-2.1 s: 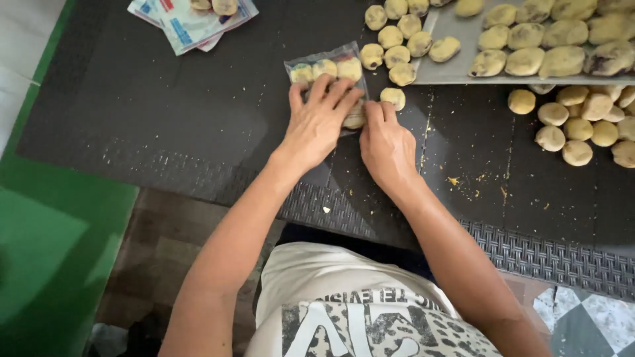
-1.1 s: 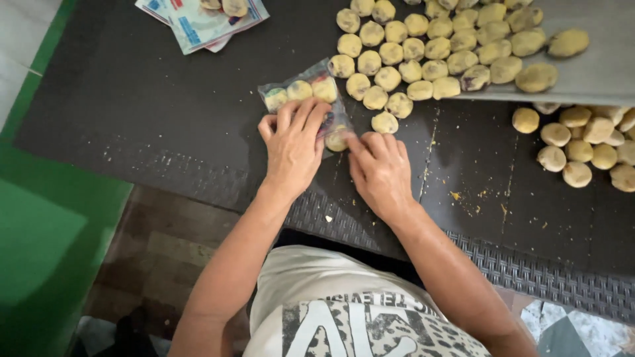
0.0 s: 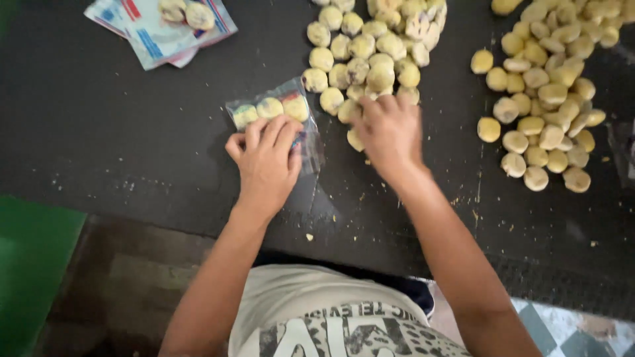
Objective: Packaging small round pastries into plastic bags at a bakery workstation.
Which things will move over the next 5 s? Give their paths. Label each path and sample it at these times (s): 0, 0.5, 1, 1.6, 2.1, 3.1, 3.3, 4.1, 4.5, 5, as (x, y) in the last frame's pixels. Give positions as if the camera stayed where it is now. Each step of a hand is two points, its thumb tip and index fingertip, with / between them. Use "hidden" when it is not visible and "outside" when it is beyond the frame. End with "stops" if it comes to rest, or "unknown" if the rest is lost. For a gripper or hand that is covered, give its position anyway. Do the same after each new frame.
purple-speckled pastry: hidden hidden (304, 184) (411, 91) hidden hidden hidden hidden hidden hidden
purple-speckled pastry: hidden hidden (362, 140) (362, 140) (362, 140) (362, 140) (361, 140) (379, 130) hidden hidden
purple-speckled pastry: hidden (318, 103) (318, 103) (318, 103) (318, 103) (318, 103) (318, 103) (318, 103) (310, 105) (312, 158)
browned round pastry: hidden hidden hidden hidden (368, 78) (345, 117) stops
right hand: (353, 119)/(362, 103) (340, 115)/(345, 105) (297, 195)/(300, 175) (405, 99)/(418, 78) (380, 87)/(376, 45) (387, 75)/(386, 49) (357, 152)/(363, 131) (376, 140)/(375, 123) (313, 108)/(311, 93) (303, 171)/(321, 153)

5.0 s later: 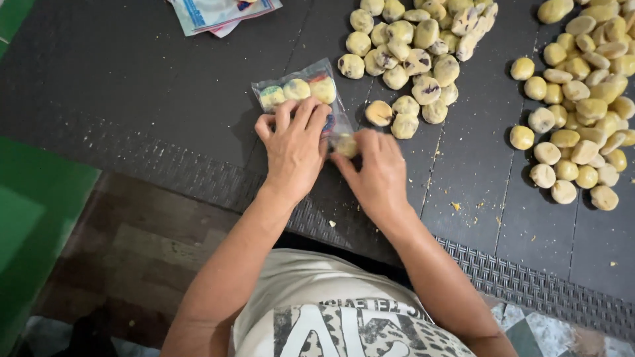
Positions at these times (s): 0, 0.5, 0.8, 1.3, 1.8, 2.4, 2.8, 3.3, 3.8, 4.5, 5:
clear bag of purple-speckled pastries: (301, 104) (294, 106) (295, 105) (302, 111) (304, 102) (228, 88) (221, 92) stops
purple-speckled pastry: (345, 146) (329, 128) (331, 126) (336, 119) (340, 119) hidden hidden hidden hidden hidden hidden
tan pastry with purple spots: hidden hidden (517, 94) (517, 94) (517, 94) (517, 94) (517, 94) (517, 94) (491, 59) (490, 65) (490, 65)
left hand: (323, 134)/(326, 112) (315, 137)/(318, 116) (325, 143)/(333, 116) (305, 143)/(320, 118) (291, 128)/(307, 127) (233, 138)/(277, 107) (442, 122)/(462, 107) (424, 111)/(445, 93) (418, 115)/(438, 95) (424, 105)/(443, 102) (244, 26)/(239, 5)
right hand: (335, 157)/(357, 140) (331, 140)/(340, 132) (339, 137)/(344, 138) (341, 149)/(341, 143) (332, 151)/(331, 141) (334, 157)/(339, 146) (512, 142)/(513, 124) (525, 106)/(536, 96) (504, 54)/(524, 31) (454, 113)/(478, 85) (452, 113)/(474, 84)

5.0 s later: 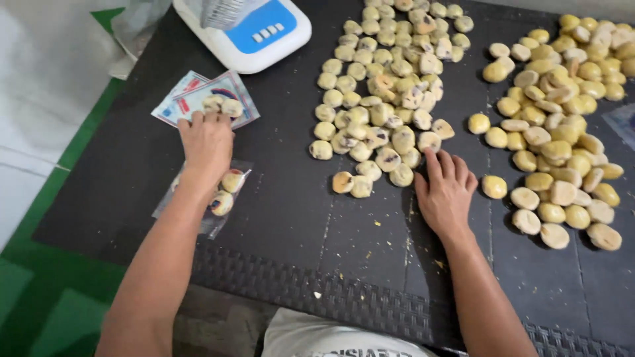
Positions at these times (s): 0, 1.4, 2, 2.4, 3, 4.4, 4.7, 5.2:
clear printed bag for plain pastries: hidden (238, 109) (373, 191) (402, 271) (487, 263) (481, 241) (471, 235) (461, 227)
plain yellow pastry: (494, 186) (494, 186) (494, 186) hidden hidden (494, 289) (487, 275) (471, 284)
left hand: (231, 135)/(224, 123) (242, 114)/(243, 107) (387, 187)/(371, 180) (430, 261)/(427, 232) (485, 297)/(484, 291) (497, 286)/(512, 266) (481, 279)/(503, 260) (462, 269)/(489, 254)
right hand: (415, 175)/(427, 150) (422, 174)/(437, 150) (402, 216)/(410, 165) (429, 254)/(429, 252) (492, 283)/(469, 290) (520, 292)/(520, 297) (512, 293)/(516, 287) (469, 280)/(475, 268)

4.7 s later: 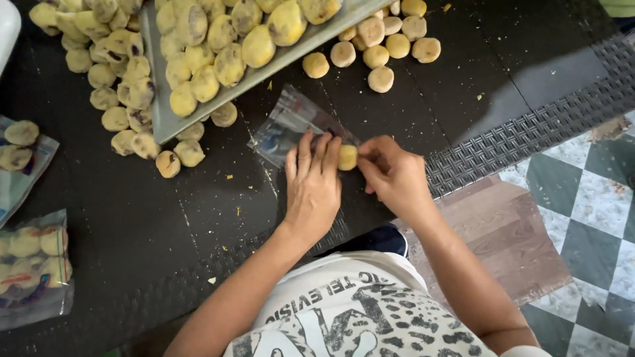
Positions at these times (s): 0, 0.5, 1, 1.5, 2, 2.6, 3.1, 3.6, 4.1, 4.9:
clear printed bag for plain pastries: (300, 134) (288, 132) (299, 130) (301, 129) (293, 125) (291, 128) (283, 120) (275, 121) stops
plain yellow pastry: (346, 157) (340, 173) (336, 165) (330, 157) hidden hidden hidden hidden hidden hidden
plain pale yellow pastry: (381, 79) (381, 79) (381, 79) (381, 79) (387, 86) (345, 159) (337, 148) hidden hidden hidden
plain yellow pastry: hidden hidden hidden hidden hidden (357, 59) (363, 58) (317, 153) (314, 126) (284, 91)
left hand: (332, 168)/(338, 138) (310, 171)/(319, 142) (324, 166)/(324, 140) (315, 152)/(322, 132) (334, 160)/(326, 131) (321, 156)/(322, 127) (328, 151)/(321, 127) (312, 145)/(316, 125) (320, 150)/(321, 128) (265, 142)/(270, 123)
right hand: (363, 162)/(364, 154) (328, 174)/(328, 159) (331, 156)/(344, 149) (341, 157)/(349, 153) (384, 92)/(391, 81) (336, 143)/(352, 147) (365, 70)/(376, 51) (335, 160)/(324, 142) (331, 140)/(327, 126) (327, 143)/(310, 115)

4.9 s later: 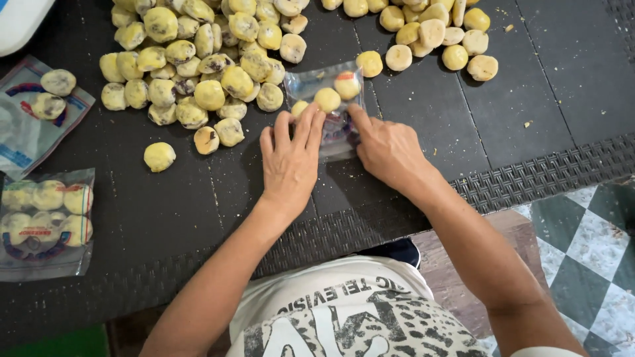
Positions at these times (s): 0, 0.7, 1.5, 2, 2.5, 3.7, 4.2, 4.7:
plain yellow pastry: (347, 85) (343, 89) (350, 79) (345, 78) (340, 75) (336, 78) (354, 73) (350, 89)
plain yellow pastry: (369, 63) (369, 63) (377, 139) hidden hidden hidden hidden hidden
plain pale yellow pastry: (399, 58) (399, 58) (399, 58) (424, 88) (365, 132) hidden hidden hidden
plain yellow pastry: (454, 58) (454, 58) (454, 58) (454, 58) (454, 58) (369, 135) (361, 109) (354, 119)
left hand: (312, 133)/(321, 115) (316, 153)/(333, 127) (362, 130)/(362, 103) (348, 136)/(360, 105) (357, 128)/(362, 109) (356, 130)/(365, 121) (349, 135)/(365, 118) (316, 137)/(314, 135)
right hand: (366, 144)/(354, 113) (356, 150)/(338, 106) (369, 153)/(377, 132) (424, 91)/(424, 77) (418, 112)/(416, 108) (377, 143)/(382, 112) (359, 127)/(368, 128) (368, 140)/(363, 138)

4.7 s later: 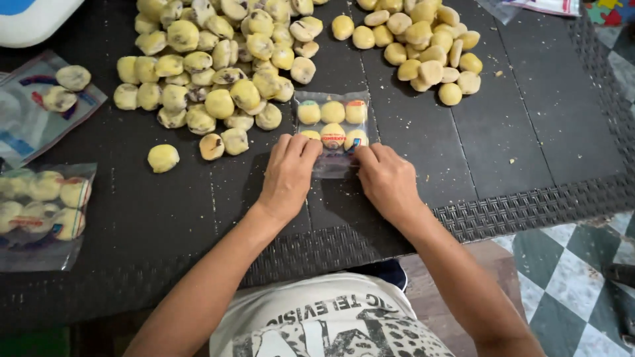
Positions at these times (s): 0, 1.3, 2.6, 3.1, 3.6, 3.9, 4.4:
clear printed bag for plain pastries: (332, 132) (353, 122) (504, 171) (565, 142) (567, 143) stops
empty clear printed bag: (45, 104) (45, 104) (45, 104) (45, 104) outside (109, 136) (342, 157)
plain yellow pastry: (355, 112) (377, 113) hidden hidden hidden hidden hidden
right hand: (367, 161)/(361, 158) (336, 158)/(331, 125) (574, 154)/(534, 146) (577, 175)/(565, 160) (432, 171)/(427, 140) (299, 170)/(297, 104) (346, 137)/(363, 158)

